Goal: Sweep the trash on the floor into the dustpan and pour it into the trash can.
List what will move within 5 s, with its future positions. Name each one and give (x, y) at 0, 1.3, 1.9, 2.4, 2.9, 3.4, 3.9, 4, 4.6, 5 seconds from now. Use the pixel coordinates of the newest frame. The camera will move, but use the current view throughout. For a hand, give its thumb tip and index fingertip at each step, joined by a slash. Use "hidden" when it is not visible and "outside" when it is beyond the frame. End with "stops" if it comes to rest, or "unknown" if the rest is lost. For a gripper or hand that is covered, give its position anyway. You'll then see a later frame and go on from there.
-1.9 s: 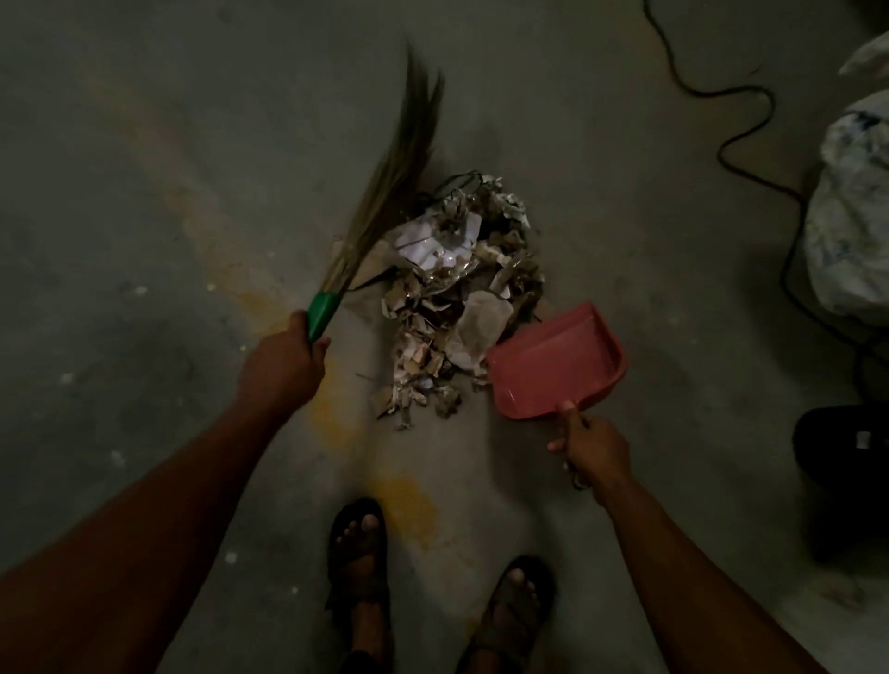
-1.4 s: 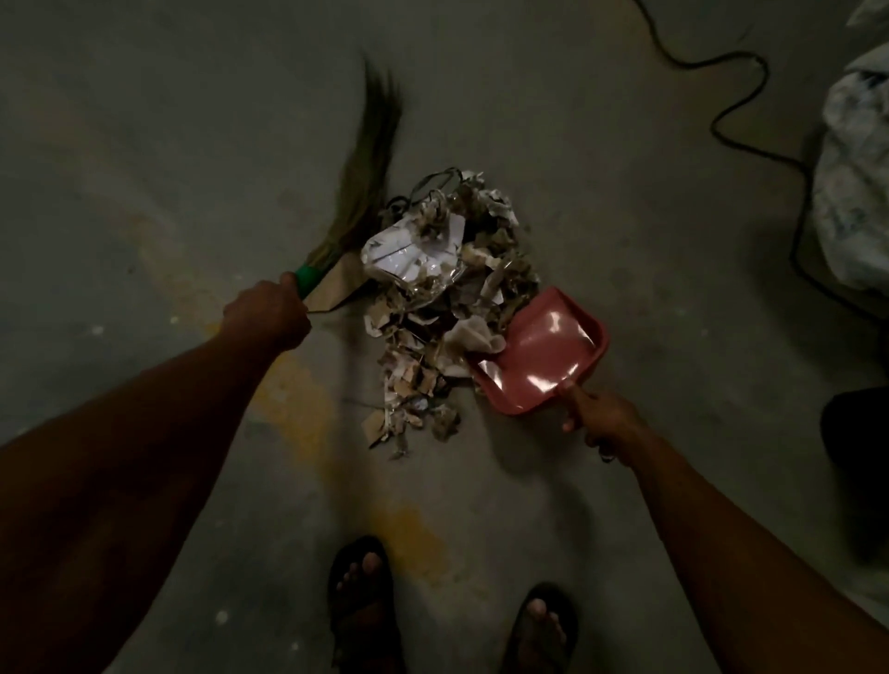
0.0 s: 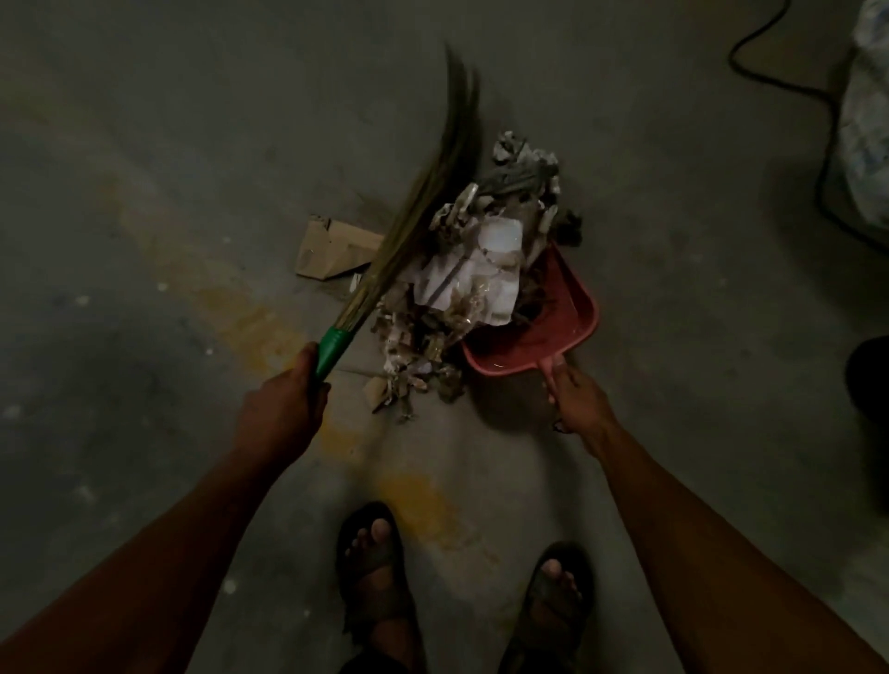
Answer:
grass broom with green handle: (361, 303) (442, 388) (412, 362) (417, 393) (424, 373) (458, 316) (442, 360) (423, 337) (411, 351) (487, 352)
red plastic dustpan: (532, 317) (541, 352) (526, 351) (537, 359) (540, 353) (546, 357) (547, 350) (554, 340) (654, 283) (684, 262)
large white paper sheet: (472, 270) (507, 277) (503, 292) (513, 313) (545, 315) (518, 316) (546, 329) (534, 312) (645, 262) (676, 238)
cream paper scrap: hidden (417, 290) (411, 308) (422, 331) (425, 334) (464, 358) (442, 344) (454, 346) (566, 268) (601, 233)
tangled grey cord bundle: (511, 182) (480, 220) (419, 251) (434, 250) stops
left hand: (327, 385)/(310, 343) (386, 474)/(379, 416) (380, 450)/(364, 399) (377, 487)/(366, 437) (385, 451)/(374, 412) (417, 399)/(406, 360) (408, 438)/(392, 416) (400, 416)/(386, 400) (406, 425)/(383, 424) (488, 424)/(468, 415)
right hand: (557, 355)/(543, 383) (585, 388)/(549, 431) (582, 393)/(552, 436) (584, 400)/(556, 439) (588, 395)/(563, 437) (590, 395)/(576, 440) (599, 398)/(582, 445) (605, 400)/(589, 447) (726, 385)/(676, 437) (751, 367)/(689, 423)

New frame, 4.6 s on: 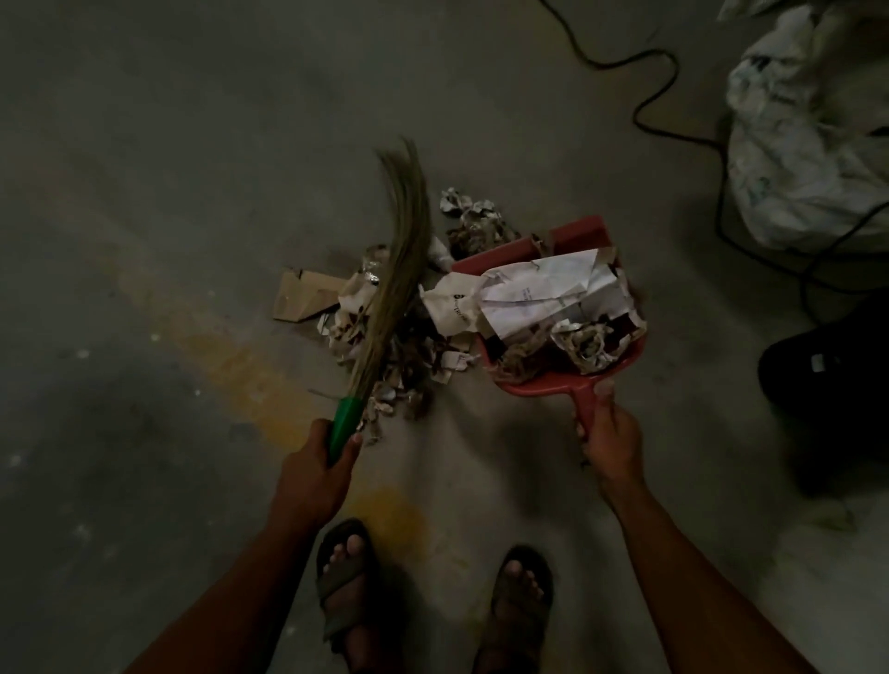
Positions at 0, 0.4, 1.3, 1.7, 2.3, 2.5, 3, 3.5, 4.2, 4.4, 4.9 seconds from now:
grass broom with green handle: (361, 375) (418, 371) (423, 361) (428, 363) (437, 290) (461, 280) (646, 312) (751, 353) (815, 321) (819, 317) (820, 302)
red plastic dustpan: (550, 308) (569, 291) (519, 309) (512, 313) (568, 306) (619, 305) (809, 347) outside outside outside outside
large white paper sheet: (547, 292) (567, 272) (523, 287) (527, 284) (593, 271) (655, 271) (875, 331) outside outside outside outside
cream paper scrap: (453, 304) (462, 285) (467, 290) (453, 285) (512, 292) (555, 294) (717, 306) (830, 328) outside outside outside
left hand: (358, 436)/(340, 437) (420, 428)/(407, 423) (415, 436)/(394, 417) (410, 445)/(387, 412) (435, 343)/(420, 356) (457, 328)/(441, 340) (631, 356)/(602, 375) (740, 394)/(707, 413) (808, 359)/(772, 376) (809, 357)/(775, 376) (811, 340)/(776, 360)
right hand: (609, 385)/(579, 431) (622, 369)/(589, 418) (560, 370)/(538, 416) (553, 365)/(528, 415) (623, 383)/(590, 430) (679, 396)/(637, 443) (851, 456)/(770, 488) outside outside outside outside

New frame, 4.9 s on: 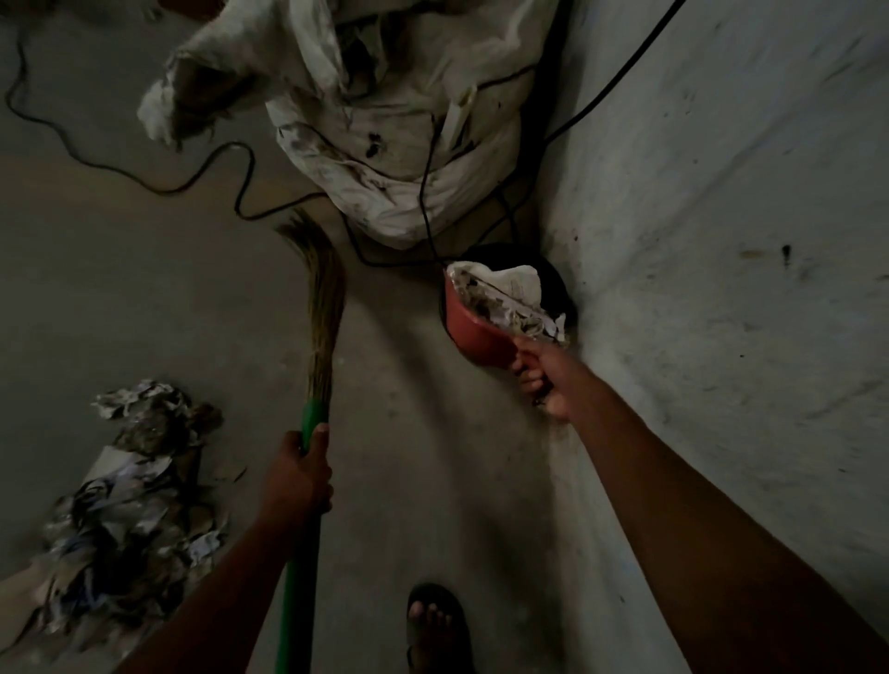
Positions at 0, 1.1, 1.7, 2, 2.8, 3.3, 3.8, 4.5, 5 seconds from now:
grass broom with green handle: (318, 382) (313, 380) (247, 441) (129, 523) outside outside outside (74, 565) (92, 595)
red plastic dustpan: (497, 320) (477, 323) (366, 391) (291, 437) (182, 504) (227, 505) (223, 482) (214, 476) (230, 478)
cream paper scrap: (503, 281) hidden (482, 330) (482, 330) hidden hidden hidden hidden hidden
crumpled printed paper: (135, 399) (135, 399) (135, 399) (135, 399) (135, 399) (135, 399) (135, 399) (221, 389) (246, 394)
crumpled brown tape ball: (147, 431) (147, 431) (147, 431) (147, 431) (147, 431) (147, 431) (147, 431) (226, 448) (241, 470)
left hand: (323, 422)/(321, 447) (317, 420)/(314, 443) (255, 481)/(245, 510) (132, 577)/(119, 591) outside outside outside (21, 645)/(18, 600) outside/(34, 647)
right hand: (515, 343)/(512, 350) (489, 339)/(501, 342) (365, 455)/(377, 462) (281, 504)/(312, 508) (203, 558)/(237, 538) (240, 516)/(276, 506) (234, 493)/(285, 470) (218, 480)/(267, 465) (254, 496)/(277, 483)

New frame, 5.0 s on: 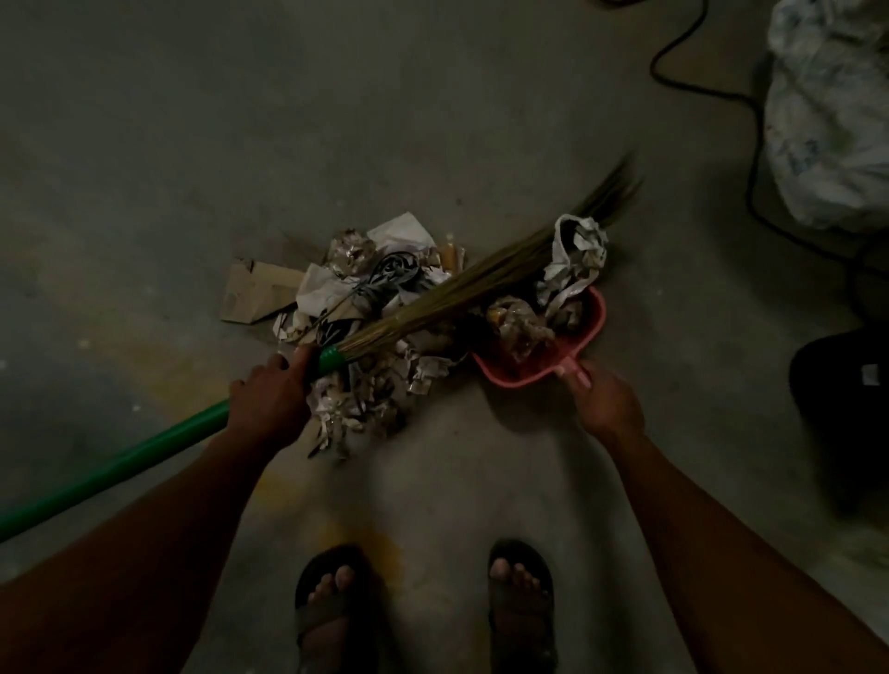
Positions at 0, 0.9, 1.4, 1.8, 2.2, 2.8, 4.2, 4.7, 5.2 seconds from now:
grass broom with green handle: (369, 341) (330, 355) (348, 301) (351, 305) (372, 360) (356, 355) (411, 369) (404, 336) (411, 361)
red plastic dustpan: (536, 331) (575, 312) (574, 344) (550, 379) (533, 374) (527, 380) (558, 344) (602, 327) (577, 341)
crumpled printed paper: (574, 258) (576, 276) (577, 307) (555, 346) (539, 331) (539, 340) (574, 308) (607, 282) (592, 298)
crumpled brown tape ball: (515, 328) (510, 311) (508, 334) (497, 366) (498, 383) (496, 389) (525, 375) (544, 357) (525, 359)
tangled grey cord bundle: (382, 282) (382, 282) hidden hidden hidden (424, 335) (404, 326) hidden hidden
folded white card: (400, 233) (400, 233) (414, 254) (425, 271) (436, 287) (457, 299) hidden (553, 268) (535, 275)
left hand: (303, 394)/(310, 349) (271, 430)/(265, 388) (320, 381)/(298, 356) (313, 370)/(303, 336) (311, 414)/(317, 381) (323, 428)/(310, 395) (357, 438)/(358, 385) (356, 409)/(346, 356) (361, 435)/(353, 386)
right hand: (560, 368)/(571, 371) (588, 383)/(588, 385) (590, 419)/(587, 421) (576, 436)/(575, 438) (555, 417)/(556, 425) (551, 424)/(551, 435) (583, 414)/(574, 412) (628, 418)/(612, 410) (603, 429)/(589, 419)

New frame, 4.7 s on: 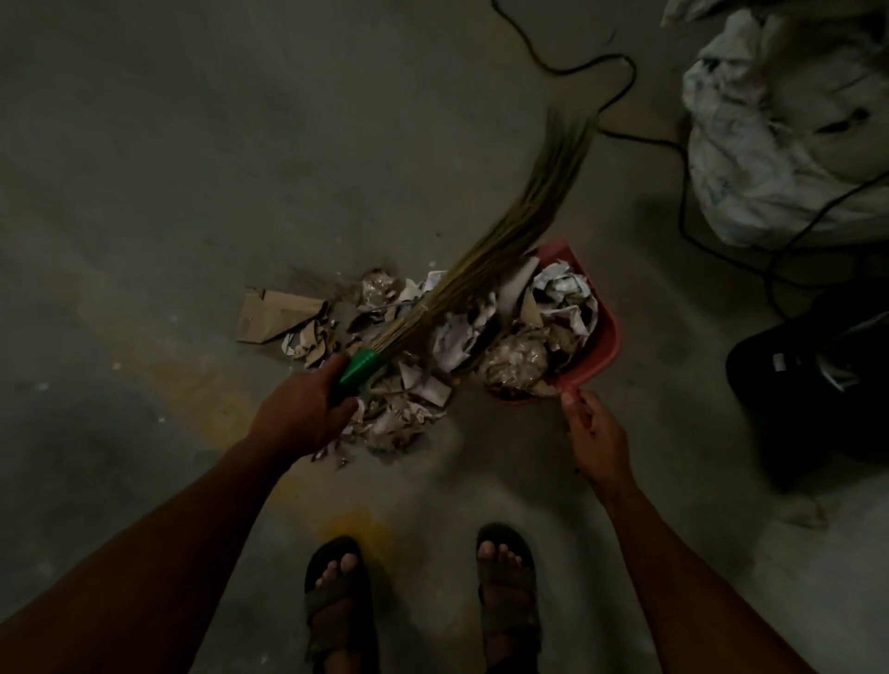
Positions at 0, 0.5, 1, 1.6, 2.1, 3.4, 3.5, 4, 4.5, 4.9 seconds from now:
grass broom with green handle: (393, 338) (399, 356) (370, 356) (389, 388) (357, 329) (363, 340) (367, 344) (370, 344) (445, 307) (571, 309)
red plastic dustpan: (547, 327) (528, 337) (509, 353) (508, 363) (505, 354) (503, 353) (504, 346) (517, 336) (607, 328) (801, 356)
crumpled printed paper: (564, 296) (550, 313) (538, 333) (543, 344) (546, 338) (541, 335) (542, 330) (562, 320) (674, 324) (884, 375)
crumpled brown tape ball: (515, 361) (499, 363) (490, 372) (492, 384) (491, 378) (494, 379) (495, 373) (498, 361) (549, 351) (674, 372)
folded white card: (517, 286) (500, 295) (489, 307) (488, 310) (492, 310) (484, 303) (492, 295) (525, 305) (610, 299) (797, 336)
left hand: (358, 395)/(349, 355) (362, 413)/(355, 378) (341, 421)/(328, 389) (343, 447)/(340, 398) (333, 390)/(314, 366) (305, 392)/(302, 369) (311, 400)/(307, 370) (314, 410)/(308, 370) (414, 379)/(392, 349) (557, 376)/(531, 359)
right hand: (568, 394)/(561, 392) (550, 403)/(542, 399) (540, 423)/(526, 424) (542, 425)/(529, 430) (545, 421)/(532, 424) (550, 414)/(540, 423) (547, 412)/(540, 427) (553, 398)/(543, 405) (639, 411)/(619, 423) (821, 455)/(787, 472)

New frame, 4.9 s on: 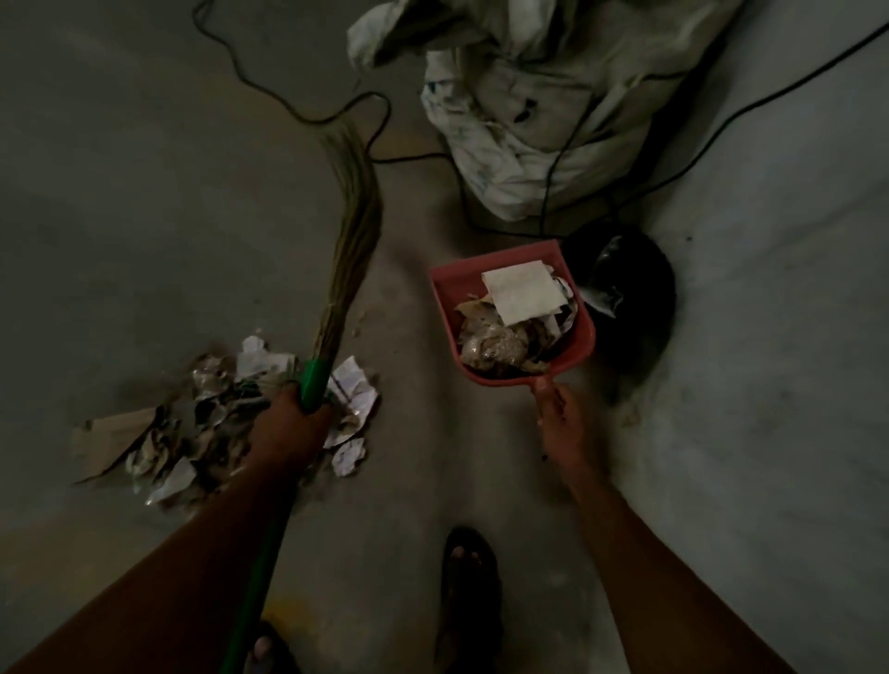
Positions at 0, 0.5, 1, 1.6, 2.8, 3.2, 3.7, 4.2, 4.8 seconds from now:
grass broom with green handle: (326, 342) (433, 298) (455, 295) (466, 290) (453, 303) (359, 337) (178, 423) (74, 481) (111, 416)
red plastic dustpan: (511, 311) (622, 285) (623, 274) (631, 279) (606, 278) (480, 335) (341, 396) (280, 468) (372, 454)
crumpled printed paper: (563, 306) (663, 302) hidden hidden hidden hidden hidden hidden hidden
crumpled brown tape ball: (492, 343) (574, 314) (603, 285) (626, 256) (613, 272) (613, 272) (613, 272) hidden hidden
folded white card: (524, 292) (639, 267) hidden hidden hidden hidden hidden hidden hidden
left hand: (332, 403)/(312, 396) (433, 354)/(416, 352) (449, 354)/(428, 347) (460, 349)/(441, 343) (448, 363)/(430, 358) (358, 402)/(336, 388) (183, 477)/(165, 486) (63, 522)/(50, 556) (106, 460)/(83, 467)
right hand: (546, 381)/(537, 403) (641, 337)/(625, 352) (650, 303)/(636, 314) (655, 305)/(645, 318) (615, 317)/(609, 331) (484, 387)/(494, 396) (360, 451)/(374, 444) (308, 510)/(326, 515) (393, 488)/(414, 496)

